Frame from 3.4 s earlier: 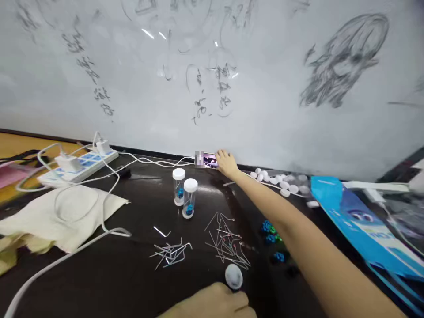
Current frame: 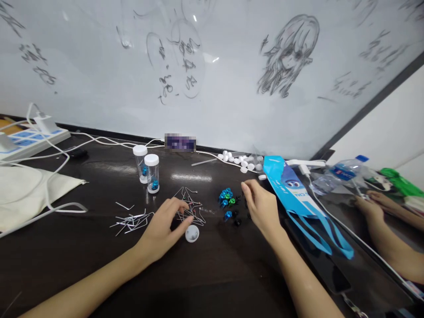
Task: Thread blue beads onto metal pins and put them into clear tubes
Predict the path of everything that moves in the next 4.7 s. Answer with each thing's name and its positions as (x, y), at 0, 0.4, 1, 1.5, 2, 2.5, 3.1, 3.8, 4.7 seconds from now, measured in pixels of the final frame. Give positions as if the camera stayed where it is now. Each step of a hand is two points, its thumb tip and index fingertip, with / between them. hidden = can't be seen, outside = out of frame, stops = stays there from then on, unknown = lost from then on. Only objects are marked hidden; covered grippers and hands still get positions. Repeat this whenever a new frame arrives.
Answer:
left hand: (189, 217)/(189, 213) (180, 202)/(180, 206) (188, 213)/(188, 219) (187, 211)/(187, 216) (179, 201)/(180, 207) (177, 205)/(179, 213) (176, 200)/(181, 204) (184, 251)/(186, 259) (180, 251)/(183, 260)
right hand: (244, 185)/(243, 190) (252, 183)/(247, 182) (223, 202)/(223, 202) (191, 249)/(197, 231) (240, 197)/(238, 201) (203, 269)/(202, 264) (200, 230)/(195, 232) (200, 231)/(193, 229) (199, 235)/(193, 233)

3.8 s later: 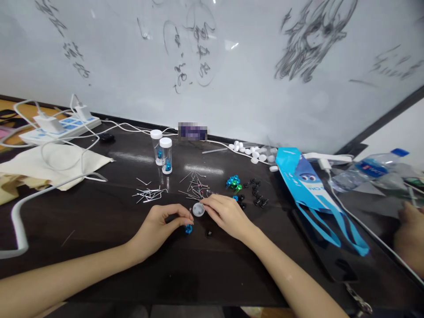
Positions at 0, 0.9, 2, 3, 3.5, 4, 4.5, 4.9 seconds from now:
shiny blue bead: (189, 229) (189, 229) (189, 229) (189, 229) (189, 229) (189, 229) (186, 238) (189, 234)
metal pin with reddish tip: (191, 213) (189, 212) (187, 215) (187, 215) (187, 215) (187, 215) (198, 245) (199, 238)
thin white stick: hidden hidden hidden (205, 192) (212, 185) (212, 187) (208, 188) (205, 193)
left hand: (191, 218)/(192, 224) (187, 218)/(190, 225) (146, 180)/(150, 184) (200, 189)/(203, 193) (201, 204)/(202, 196) (189, 183)/(191, 188) (189, 249)/(189, 240) (191, 206)/(192, 203)
right hand: (206, 206)/(200, 204) (204, 209)/(199, 208) (208, 204)/(203, 201) (204, 205)/(202, 189) (220, 188)/(213, 189) (218, 187)/(215, 192) (214, 188)/(212, 194) (212, 191)/(207, 193)

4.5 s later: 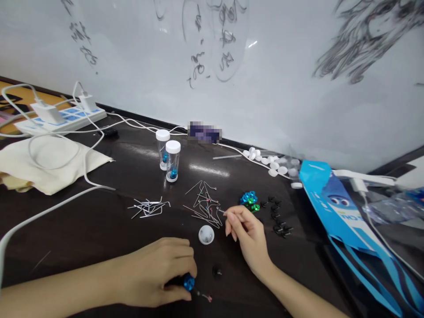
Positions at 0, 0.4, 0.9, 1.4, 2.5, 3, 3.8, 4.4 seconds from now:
shiny blue bead: (189, 283) (192, 273) stops
metal pin with reddish tip: (204, 296) (206, 288) stops
thin white stick: (221, 211) (217, 217) (212, 230) (206, 236) (204, 240) stops
left hand: (192, 302)/(192, 286) (199, 237)/(199, 230) (206, 244)/(207, 231) (197, 242)/(203, 236) (197, 242)/(204, 238) (197, 240)/(203, 239) stops
right hand: (229, 213)/(225, 219) (225, 215)/(219, 218) (218, 229)/(214, 232) (215, 236)/(210, 239) (212, 242)/(205, 243) stops

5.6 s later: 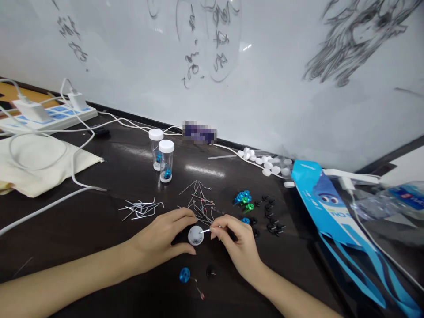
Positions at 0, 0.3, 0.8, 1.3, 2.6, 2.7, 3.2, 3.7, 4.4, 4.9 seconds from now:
shiny blue bead: (185, 275) (185, 275) (188, 264) (193, 237) (193, 243) (193, 242) (192, 245) (191, 248) (192, 247) (192, 243)
metal pin with reddish tip: (199, 289) (199, 289) (180, 281) (200, 223) (195, 226) stops
thin white stick: (206, 231) (208, 230) (209, 227) (207, 245) (203, 243) (203, 243) (202, 245) (200, 248) (203, 246) (201, 243)
left hand: (193, 246)/(200, 224) (179, 291)/(192, 258) (190, 280)/(198, 266) (196, 238)/(207, 232) (199, 257)/(192, 244) (199, 257)/(192, 244) (197, 258)/(191, 248) (198, 263)/(192, 247) (199, 264)/(192, 250) (200, 255)/(194, 247)
right hand: (213, 227)/(212, 236) (216, 223)/(215, 234) (219, 223)/(217, 234) (219, 245)/(214, 251) (214, 250)/(207, 250) (214, 250)/(207, 250) (213, 255)/(205, 251) (211, 257)/(203, 256) (212, 247)/(207, 251) (213, 246)/(204, 242)

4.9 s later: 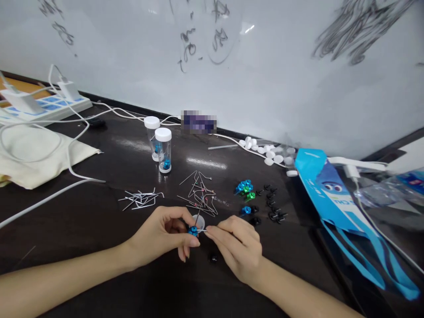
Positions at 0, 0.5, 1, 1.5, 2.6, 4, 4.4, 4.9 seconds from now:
shiny blue bead: (193, 231) (189, 232) (184, 214) (188, 222) (184, 213) (185, 217) stops
metal pin with reddish tip: (197, 217) (192, 211) (187, 204) (193, 212) (186, 200) (189, 204) stops
thin white stick: (202, 231) (199, 234) (204, 219) (207, 231) (201, 215) (203, 220) stops
left hand: (201, 242)/(195, 234) (198, 237)/(199, 241) (196, 218)/(194, 221) (202, 227)/(197, 231) (198, 214)/(194, 220) (198, 221)/(196, 227) stops
right hand: (214, 234)/(205, 230) (210, 236)/(202, 235) (211, 235)/(206, 220) (217, 227)/(211, 225) (212, 229)/(204, 213) (211, 233)/(204, 223) (215, 231)/(205, 222) (215, 230)/(201, 225)

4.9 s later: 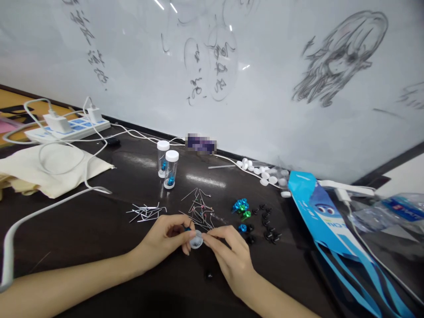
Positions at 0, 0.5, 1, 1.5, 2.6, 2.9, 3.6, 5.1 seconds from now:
left hand: (200, 233)/(195, 239) (199, 231)/(195, 237) (200, 235)/(196, 240) (201, 235)/(197, 241) (202, 240)/(197, 239) (202, 247)/(197, 239) (202, 240)/(198, 236) (195, 220)/(196, 228)
right hand: (213, 243)/(201, 237) (209, 244)/(202, 231) (212, 244)/(202, 237) (211, 244)/(202, 232) (213, 242)/(204, 240) (215, 244)/(205, 239) (214, 245)/(203, 236) (216, 232)/(207, 235)

